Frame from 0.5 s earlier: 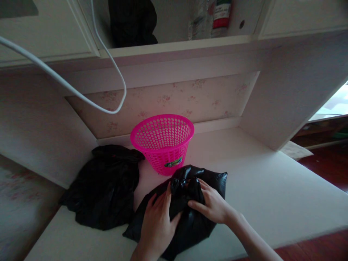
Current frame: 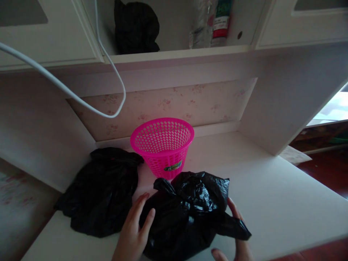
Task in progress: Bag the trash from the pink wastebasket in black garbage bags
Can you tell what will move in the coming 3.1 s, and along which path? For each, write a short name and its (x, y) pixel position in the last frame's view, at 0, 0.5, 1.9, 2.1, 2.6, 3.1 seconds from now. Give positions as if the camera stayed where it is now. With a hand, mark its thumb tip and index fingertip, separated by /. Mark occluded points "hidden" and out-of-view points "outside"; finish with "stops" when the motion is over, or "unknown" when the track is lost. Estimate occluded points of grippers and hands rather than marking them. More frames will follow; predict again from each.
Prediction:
knotted black garbage bag: (188, 214) (205, 206) (232, 179) stops
left hand: (151, 209)/(149, 195) (191, 215)/(190, 202) (132, 195)/(122, 187) (132, 202)/(124, 194) (133, 205)/(128, 196) (133, 206)/(127, 195)
right hand: (213, 244)/(232, 208) (213, 227)/(221, 203) (190, 204)/(191, 217) (186, 203)/(189, 216) (185, 206)/(184, 214) (184, 203)/(182, 210)

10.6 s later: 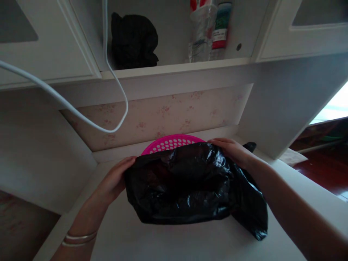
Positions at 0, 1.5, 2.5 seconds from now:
loose black garbage bag: (179, 183) (181, 171) (173, 184)
left hand: (137, 160)/(138, 158) (140, 151)/(138, 150) (127, 194)/(147, 199)
right hand: (209, 141)/(207, 143) (208, 133)/(208, 136) (198, 240)/(189, 222)

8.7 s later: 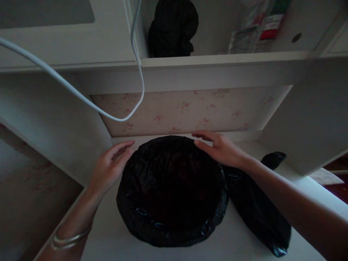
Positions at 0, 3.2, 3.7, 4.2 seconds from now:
loose black garbage bag: (172, 191) hidden hidden (190, 210)
pink plastic wastebasket: (172, 199) hidden hidden (187, 216)

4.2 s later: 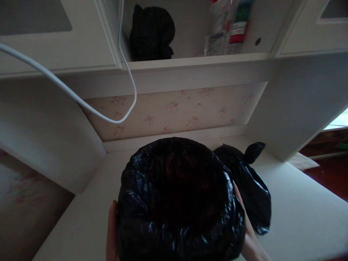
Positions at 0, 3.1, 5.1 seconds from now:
knotted black garbage bag: (249, 185) hidden (192, 152)
loose black garbage bag: (179, 202) (118, 191) (129, 218)
pink plastic wastebasket: (179, 209) (194, 203) (194, 203)
left hand: (130, 222)/(115, 202) (125, 175)/(118, 162) (175, 151)/(170, 140)

